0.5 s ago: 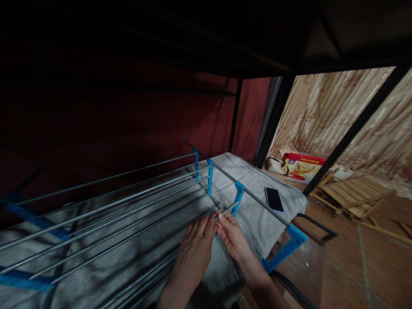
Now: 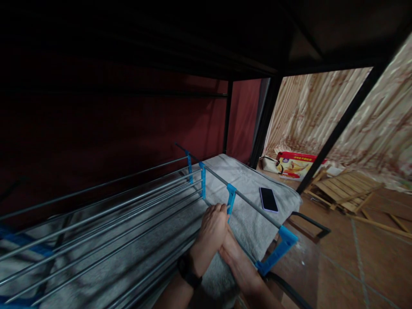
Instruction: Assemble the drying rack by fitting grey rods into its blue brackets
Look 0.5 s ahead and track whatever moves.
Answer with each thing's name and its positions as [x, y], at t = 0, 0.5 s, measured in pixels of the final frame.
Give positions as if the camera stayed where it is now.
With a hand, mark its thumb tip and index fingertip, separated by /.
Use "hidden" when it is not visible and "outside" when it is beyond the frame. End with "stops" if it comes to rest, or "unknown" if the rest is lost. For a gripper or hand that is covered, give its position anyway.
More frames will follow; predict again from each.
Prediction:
left hand: [228, 219]/[231, 211] [214, 222]/[216, 213]

